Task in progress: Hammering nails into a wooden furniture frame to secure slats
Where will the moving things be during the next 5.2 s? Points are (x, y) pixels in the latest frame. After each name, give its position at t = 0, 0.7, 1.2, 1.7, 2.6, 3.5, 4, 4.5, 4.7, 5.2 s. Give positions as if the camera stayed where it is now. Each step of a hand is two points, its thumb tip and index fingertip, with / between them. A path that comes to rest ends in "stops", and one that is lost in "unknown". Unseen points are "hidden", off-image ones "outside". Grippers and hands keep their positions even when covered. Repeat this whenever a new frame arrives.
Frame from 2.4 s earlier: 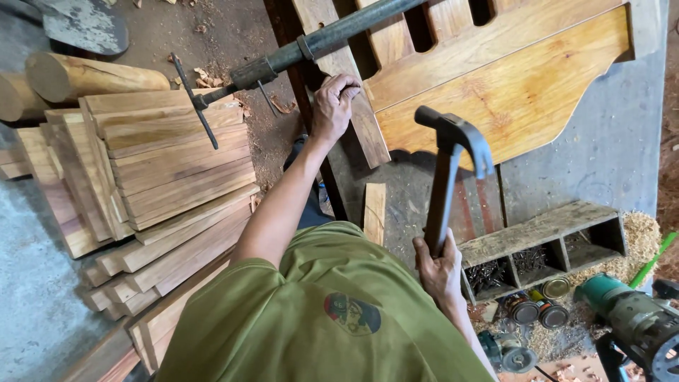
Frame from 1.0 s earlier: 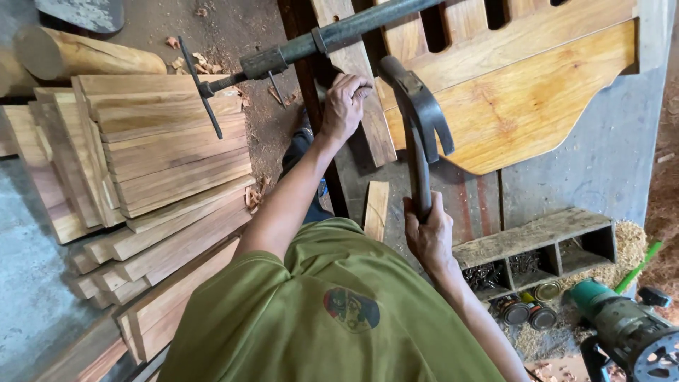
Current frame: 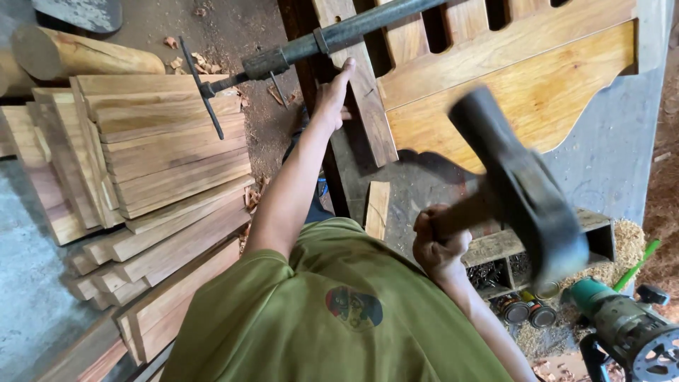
claw hammer with wooden handle: (493, 199) (400, 141) (402, 143) (400, 140) (394, 143) (427, 226) (451, 255) stops
small metal nail: hidden hidden hidden hidden hidden hidden hidden hidden (554, 280) (485, 260)
left hand: (350, 59)/(337, 84) (353, 58)/(338, 85) (354, 58)/(340, 84) (350, 59)/(331, 83) (351, 59)/(331, 83) (377, 116)/(388, 95) (384, 204)/(374, 205) (409, 228)/(406, 222) (442, 244)/(438, 242) (478, 268)/(489, 260)
right hand: (428, 217)/(421, 216) (403, 195)/(415, 200) (404, 194)/(417, 199) (400, 192)/(411, 198) (399, 195)/(410, 198) (405, 266)/(425, 260) (540, 265)/(549, 260) (544, 264)/(545, 263) (558, 278)/(559, 277) (488, 261)/(488, 262)

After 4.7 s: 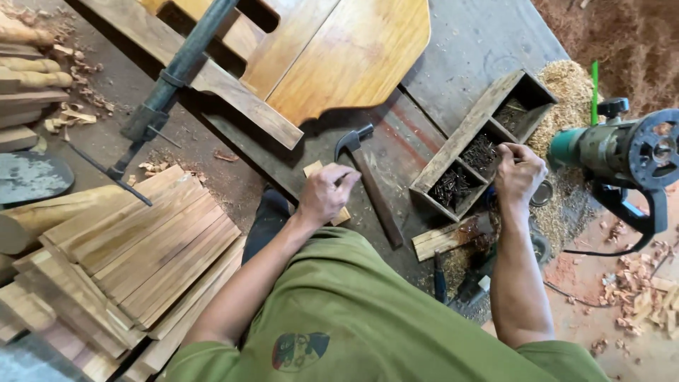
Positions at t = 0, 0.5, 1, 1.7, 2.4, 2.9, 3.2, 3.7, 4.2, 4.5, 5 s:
claw hammer with wooden handle: (369, 185) (369, 185) (366, 176) (371, 131) (347, 129) (325, 131) (314, 130) (299, 119) (294, 117) (290, 127) (288, 129)
small metal nail: (500, 150) (406, 166) (334, 137) (244, 102) (249, 102) (249, 103) (250, 102) (251, 101) (252, 101) (250, 105) hidden
left hand: (358, 175)/(358, 176) (401, 175)/(405, 163) (274, 145)/(272, 138) (245, 102)/(245, 102) (248, 103)/(250, 102) (249, 104)/(251, 102) (250, 103)/(251, 101) (252, 103)/(253, 99) (254, 104)/(254, 101) (255, 101)/(252, 100) (220, 95)/(249, 116)
right hand: (502, 146)/(502, 144) (412, 165)/(413, 167) (378, 218)/(396, 209) (386, 195)/(387, 197) (366, 191)/(372, 199) (355, 192)/(364, 193) (350, 185)/(358, 184) (342, 176)/(351, 169) (336, 172)/(346, 168) stops

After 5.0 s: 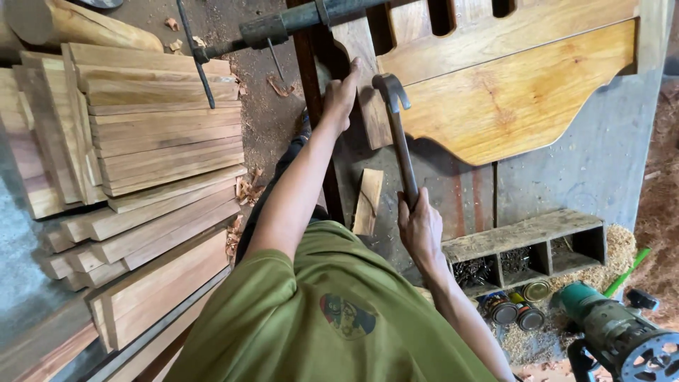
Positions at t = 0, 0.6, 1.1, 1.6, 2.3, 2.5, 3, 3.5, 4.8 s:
claw hammer with wooden handle: (400, 140) (402, 134) (397, 137) (393, 137) (418, 143) (409, 151) (406, 146) (444, 205) (433, 240)
left hand: (358, 59)/(357, 89) (358, 55)/(354, 84) (359, 55)/(357, 72) (357, 56)/(352, 82) (358, 58)/(353, 80) (357, 56)/(352, 82) (357, 56)/(355, 83) (384, 82)/(361, 87) (402, 182)/(397, 164)
right hand: (400, 199)/(412, 204) (400, 196)/(411, 201) (398, 196)/(408, 202) (399, 197)/(410, 201) (406, 207)/(412, 206) (404, 200)/(413, 205) (401, 199)/(413, 208) (411, 248)/(426, 244) (543, 280)/(544, 275)

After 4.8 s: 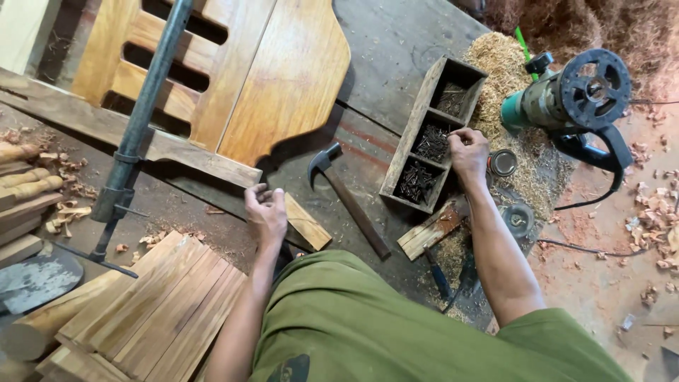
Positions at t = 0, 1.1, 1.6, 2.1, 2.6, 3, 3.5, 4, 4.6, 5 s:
claw hammer with wooden handle: (348, 199) (352, 191) (408, 43) outside outside outside outside outside outside outside
small metal nail: (448, 136) hidden outside outside outside outside outside outside hidden hidden
left hand: (278, 191)/(265, 185) outside outside outside outside outside outside outside outside outside
right hand: (454, 136)/(451, 132) (359, 220)/(374, 218) (349, 90)/(348, 95) (321, 46)/(326, 48) (308, 37)/(315, 46) (304, 16)/(313, 21) outside outside outside outside/(306, 4)

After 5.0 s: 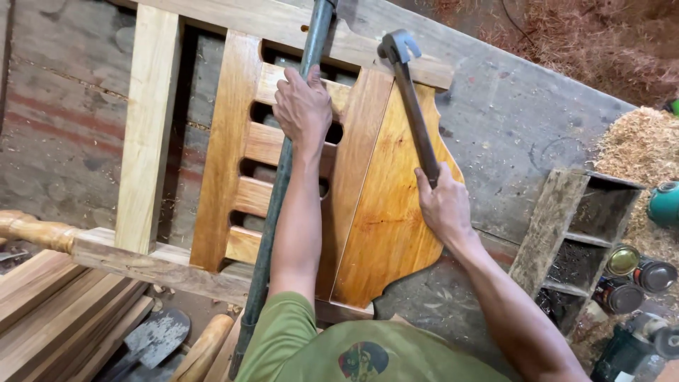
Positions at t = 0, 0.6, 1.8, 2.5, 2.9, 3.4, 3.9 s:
claw hammer with wooden handle: (412, 106) (406, 101) (421, 101) (499, 210) (501, 240) stops
left hand: (314, 66)/(299, 83) (314, 67)/(299, 84) (314, 68)/(298, 84) (318, 74)/(303, 83) (331, 110)/(306, 91) (384, 220)/(361, 206) (463, 265)/(462, 246)
right hand: (417, 174)/(425, 180) (412, 177)/(420, 179) (419, 179)/(431, 185) (474, 264)/(495, 258) (577, 312)/(576, 303) (559, 273)/(565, 268) (571, 263)/(569, 262)

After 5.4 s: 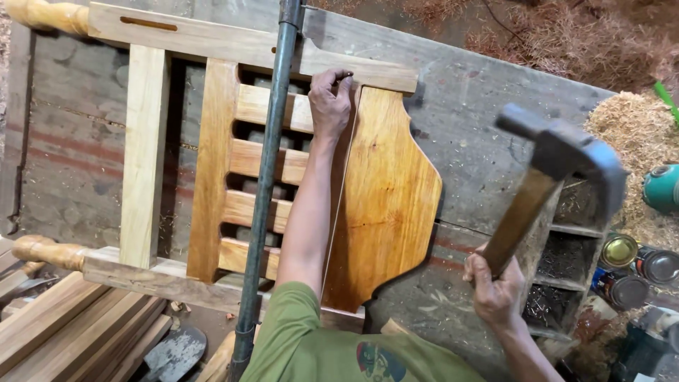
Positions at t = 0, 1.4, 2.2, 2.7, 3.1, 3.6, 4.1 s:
claw hammer with wooden handle: (533, 196) (404, 116) (393, 119) (389, 116) (461, 130) (488, 158) (461, 151)
left hand: (349, 78)/(351, 74) (359, 77)/(356, 73) (356, 77)/(353, 70) (274, 85)/(265, 102) stops
right hand: (476, 259)/(474, 254) (412, 190)/(421, 179) (405, 178)/(418, 173) (401, 172)/(415, 166) (405, 186)/(412, 180) (408, 188)/(418, 182) (403, 188)/(410, 186)

